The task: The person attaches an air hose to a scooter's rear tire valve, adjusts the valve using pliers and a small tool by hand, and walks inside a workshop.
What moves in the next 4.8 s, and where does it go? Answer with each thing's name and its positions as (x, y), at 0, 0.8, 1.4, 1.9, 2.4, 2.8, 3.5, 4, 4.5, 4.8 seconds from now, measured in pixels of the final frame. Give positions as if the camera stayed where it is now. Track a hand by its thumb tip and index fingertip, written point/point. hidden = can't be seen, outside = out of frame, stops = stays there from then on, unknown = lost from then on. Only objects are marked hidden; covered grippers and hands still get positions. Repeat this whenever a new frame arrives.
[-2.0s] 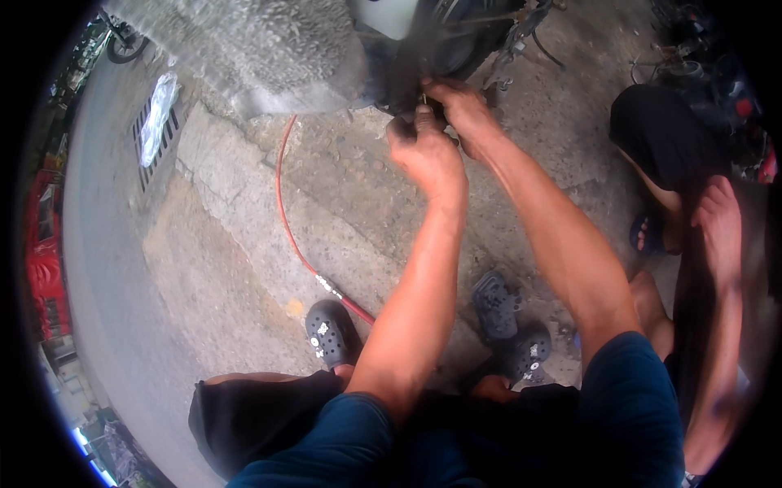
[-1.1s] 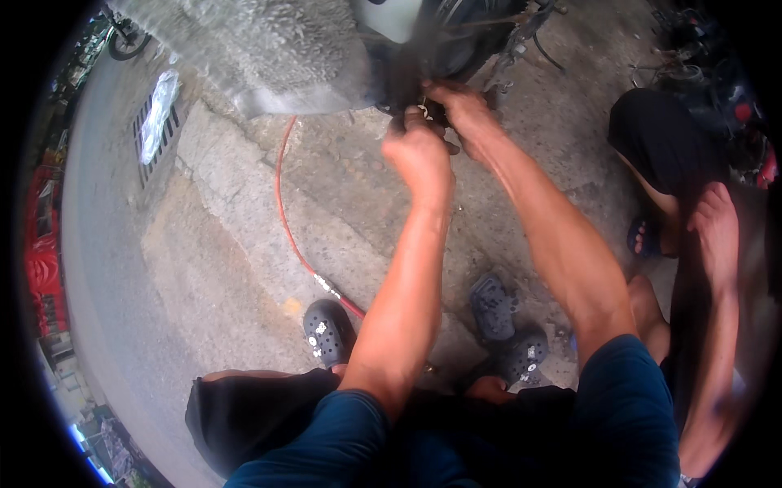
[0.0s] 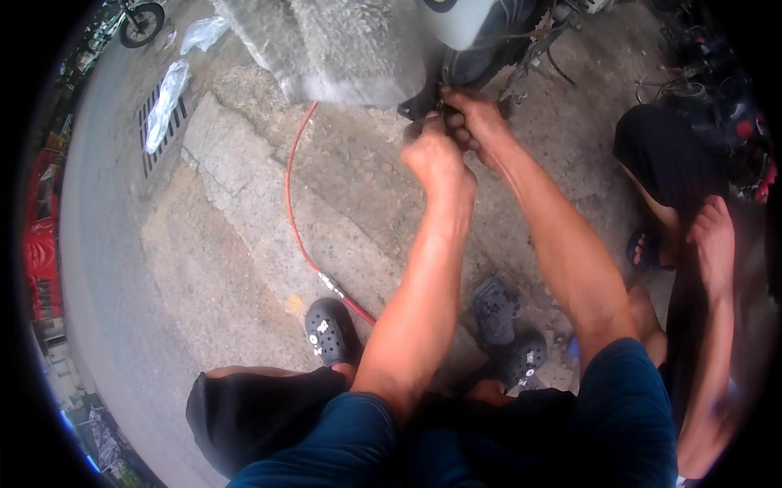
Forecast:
left hand: (436, 116)/(442, 113) (438, 109)/(444, 113) (439, 120)/(436, 119) (438, 120)/(436, 118) (432, 119)/(442, 115) (440, 120)/(430, 118) (436, 118)/(441, 118) (427, 126)/(435, 120) (425, 132)/(431, 119) (432, 131)/(430, 117)

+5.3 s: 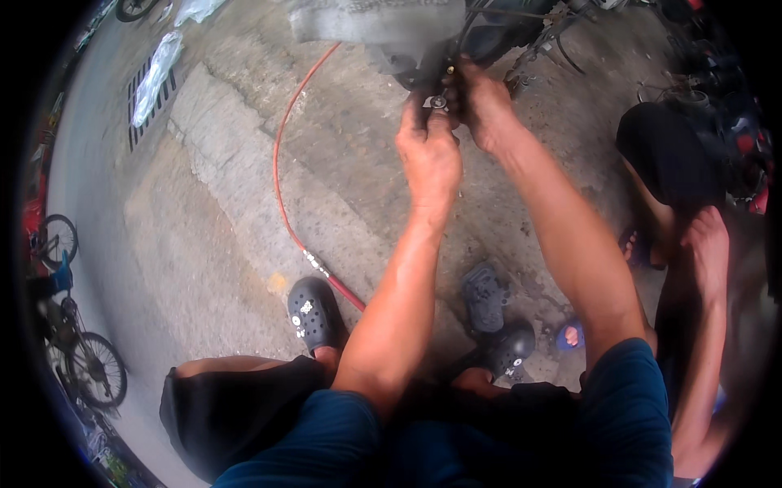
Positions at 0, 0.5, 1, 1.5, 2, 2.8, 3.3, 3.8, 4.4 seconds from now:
small metal valve core tool: (436, 104) (399, 139) (409, 158) hidden hidden hidden hidden hidden hidden
left hand: (441, 108)/(436, 89) (402, 147)/(389, 128) (415, 162)/(410, 147) (401, 168)/(410, 158) (332, 235)/(341, 232) (378, 188)/(388, 184) (398, 174)/(400, 171) (388, 178)/(390, 177) (375, 180)/(380, 179)
right hand: (464, 58)/(448, 78) (426, 118)/(450, 68) (457, 122)/(475, 73) (484, 161)/(488, 152) (483, 169)/(488, 161) (499, 169)/(506, 161) (512, 171)/(516, 159) (515, 168)/(520, 157) (505, 169)/(513, 161)

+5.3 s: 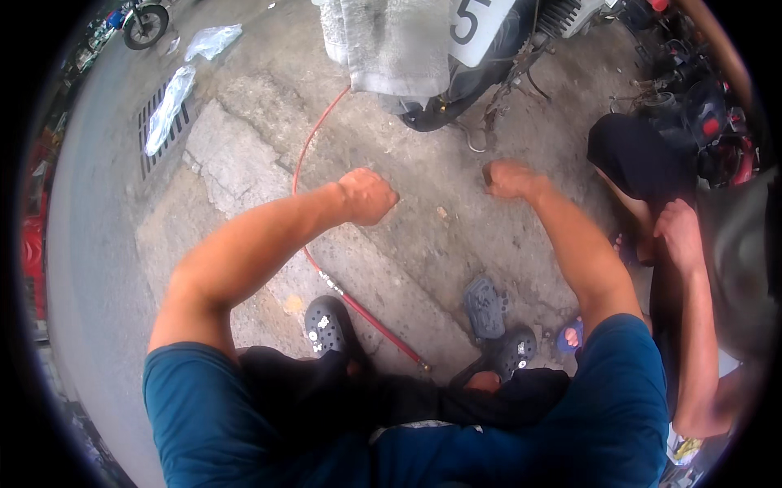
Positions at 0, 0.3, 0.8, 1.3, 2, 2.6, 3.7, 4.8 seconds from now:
small metal valve core tool: hidden hidden hidden hidden (455, 149) (471, 149) (548, 173) (542, 170)
left hand: (374, 204)/(382, 201) (376, 204)/(383, 202) (376, 204)/(379, 203) (400, 196)/(403, 191) (445, 150)/(452, 144) (477, 159)/(480, 157) (547, 184)/(547, 184) (536, 179)/(538, 175)
right hand: (493, 188)/(494, 181) (488, 183)/(493, 176) (466, 172)/(465, 148) (441, 152)/(439, 158) (469, 146)/(459, 140) (485, 153)/(477, 153) (455, 211)/(459, 207) (455, 209)/(458, 203)

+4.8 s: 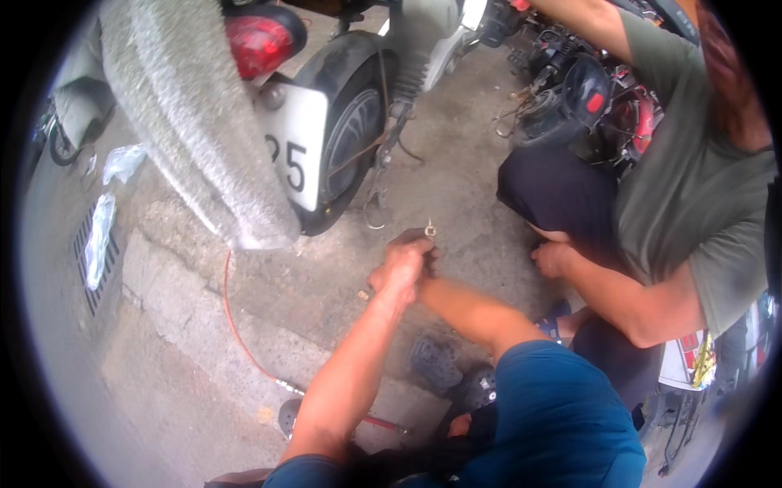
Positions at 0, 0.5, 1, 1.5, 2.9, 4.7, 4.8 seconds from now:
left hand: (427, 242)/(429, 236) (533, 247)/(535, 236) (342, 344)/(340, 343) (335, 344)/(334, 331) unknown
right hand: (373, 288)/(373, 282) (389, 288)/(390, 281) (386, 294)/(389, 286) (370, 278)/(376, 272) (271, 403)/(278, 384) (285, 4)/(286, 15) (281, 3)/(283, 14)

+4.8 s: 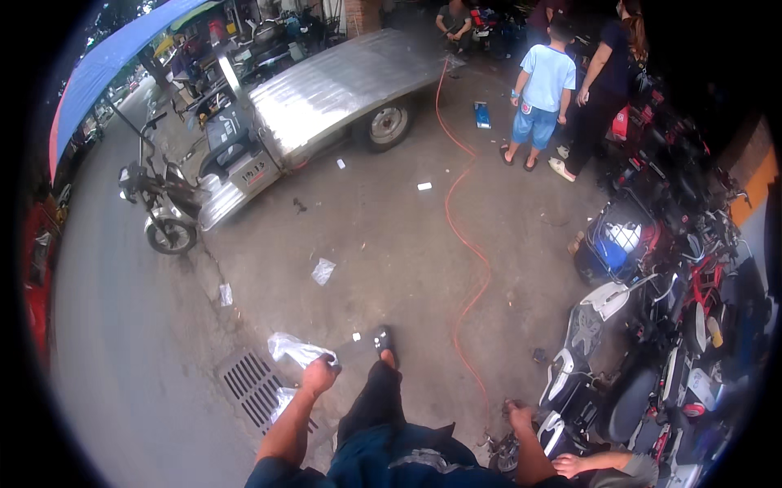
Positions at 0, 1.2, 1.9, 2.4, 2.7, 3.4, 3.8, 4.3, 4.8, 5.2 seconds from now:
left hand: (340, 368)/(332, 359) (353, 208)/(353, 209) (399, 163)/(397, 163) (426, 143)/(425, 144) (436, 139)/(435, 139) (457, 78)/(454, 81) (472, 67)/(468, 69) (461, 40)/(461, 42) (447, 34)/(443, 38) (471, 44)/(472, 47)
right hand: (510, 402)/(509, 405) (535, 198)/(534, 205) (534, 185)/(535, 184) (528, 111)/(529, 116) (513, 86)/(515, 92) (518, 79)/(518, 79) (541, 95)/(542, 94) (514, 49)/(515, 51) (470, 38)/(471, 40) (439, 50)/(438, 52)

